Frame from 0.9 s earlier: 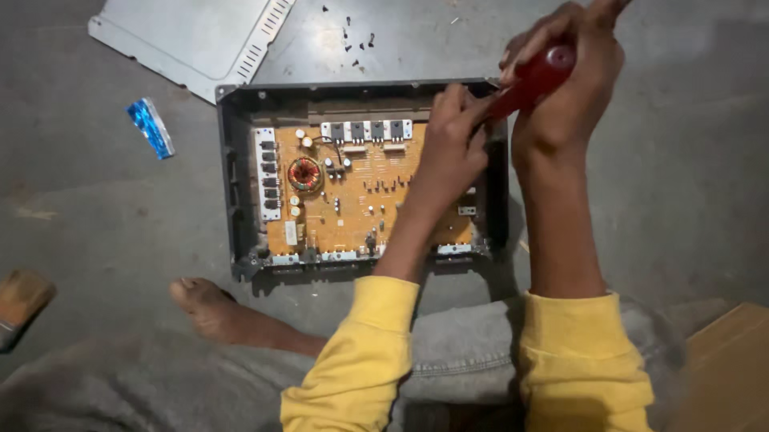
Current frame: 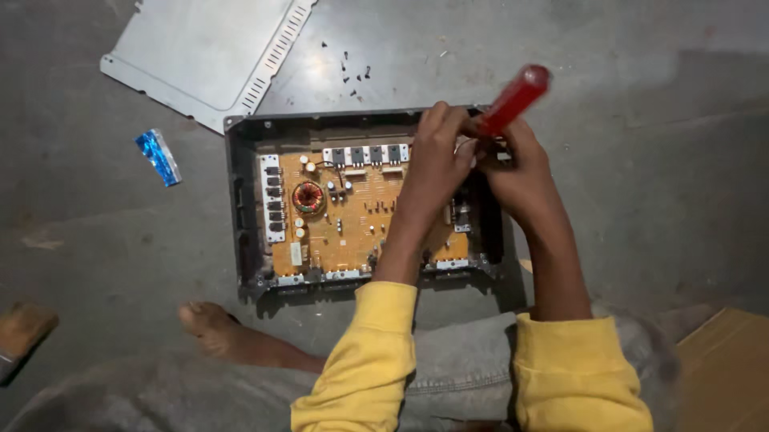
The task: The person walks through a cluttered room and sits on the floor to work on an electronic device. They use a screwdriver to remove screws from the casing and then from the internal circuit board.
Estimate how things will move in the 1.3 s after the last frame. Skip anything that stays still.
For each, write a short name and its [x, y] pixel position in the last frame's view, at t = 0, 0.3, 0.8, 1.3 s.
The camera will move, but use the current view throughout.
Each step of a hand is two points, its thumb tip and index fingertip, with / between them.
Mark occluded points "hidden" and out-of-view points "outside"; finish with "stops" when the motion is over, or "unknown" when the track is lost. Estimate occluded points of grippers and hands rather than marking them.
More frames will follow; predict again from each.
red-handled screwdriver: [503, 110] [501, 106] [517, 88] [575, 66]
left hand: [469, 146]/[468, 123] [468, 145]/[466, 131] [461, 159]/[463, 142] [462, 153]/[462, 142]
right hand: [482, 155]/[480, 120] [473, 137]/[482, 117] [484, 124]/[501, 113] [512, 95]/[536, 85]

